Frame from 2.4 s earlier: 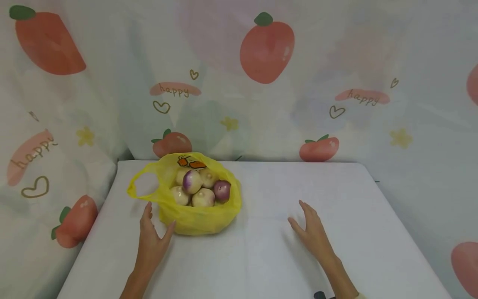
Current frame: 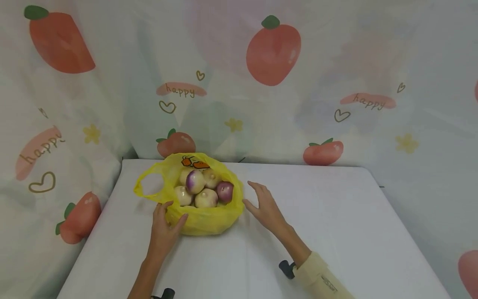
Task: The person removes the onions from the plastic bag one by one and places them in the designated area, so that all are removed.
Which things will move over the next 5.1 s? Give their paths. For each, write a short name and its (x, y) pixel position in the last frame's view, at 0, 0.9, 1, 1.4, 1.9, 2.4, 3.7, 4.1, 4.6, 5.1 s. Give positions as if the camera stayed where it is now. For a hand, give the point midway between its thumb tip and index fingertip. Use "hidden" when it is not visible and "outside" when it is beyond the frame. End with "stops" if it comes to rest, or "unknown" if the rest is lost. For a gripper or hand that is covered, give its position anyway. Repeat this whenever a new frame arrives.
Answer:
white onion with purple patch: (206, 199) (206, 199) (206, 199) (206, 199) (206, 199) (204, 199) (206, 200) (208, 197) (212, 192) (217, 188)
right hand: (254, 191) (234, 189) (232, 189) (220, 187) (215, 189) (215, 193) (216, 198) (219, 195) (222, 191) (228, 186)

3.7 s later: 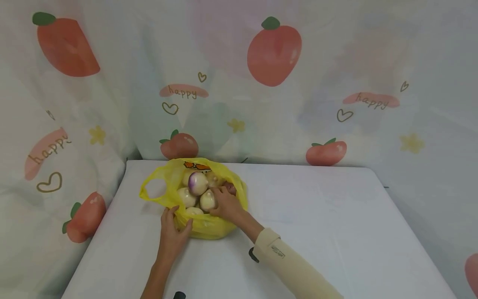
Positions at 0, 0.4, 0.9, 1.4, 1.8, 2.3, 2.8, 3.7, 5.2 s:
white onion with purple patch: (208, 200) (210, 197) (214, 192) (219, 188) (225, 182) (245, 173) (256, 181) (263, 190) (263, 190)
right hand: (218, 198) (220, 195) (224, 191) (229, 186) (236, 181) (254, 174) (265, 181) (274, 189) (262, 178)

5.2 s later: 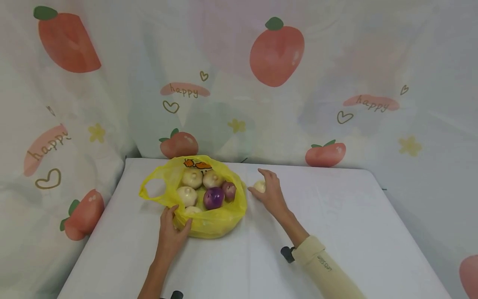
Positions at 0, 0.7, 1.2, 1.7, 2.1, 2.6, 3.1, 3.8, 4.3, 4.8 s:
half purple, half white onion: (214, 198) (214, 198) (214, 198) (214, 198) (213, 198) (213, 199) (216, 196) (216, 190) (216, 183) (216, 175)
right hand: (262, 178) (230, 183) (225, 188) (226, 192) (225, 195) (224, 195) (227, 193) (227, 190) (229, 183) (234, 175)

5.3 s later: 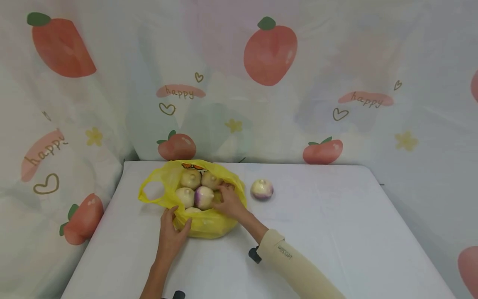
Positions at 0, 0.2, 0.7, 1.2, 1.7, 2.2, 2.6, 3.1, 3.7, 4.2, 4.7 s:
half purple, half white onion: (204, 198) (204, 198) (204, 197) (205, 197) (207, 195) (211, 187) (221, 175) (244, 171) (272, 173) (288, 183) (288, 190)
right hand: (222, 195) (219, 196) (217, 198) (216, 198) (219, 192) (223, 186) (233, 175) (255, 171) (284, 173) (299, 182) (300, 187)

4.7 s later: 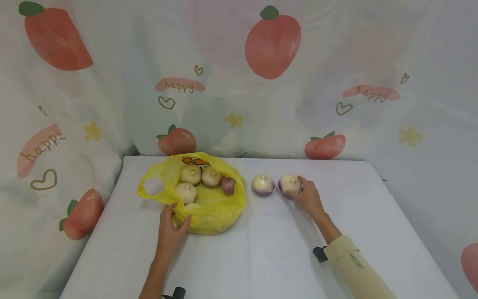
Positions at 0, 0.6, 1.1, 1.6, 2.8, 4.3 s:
right hand: (302, 184) (303, 186) (297, 180) (275, 173) (221, 187) (206, 202)

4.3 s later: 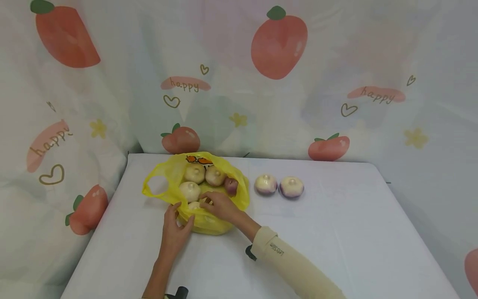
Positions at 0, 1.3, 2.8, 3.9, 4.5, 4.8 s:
flat white onion: (195, 207) (197, 210) (206, 202) (222, 188) (244, 175) (254, 175)
right hand: (209, 201) (208, 209) (218, 201) (234, 188) (257, 176) (267, 175)

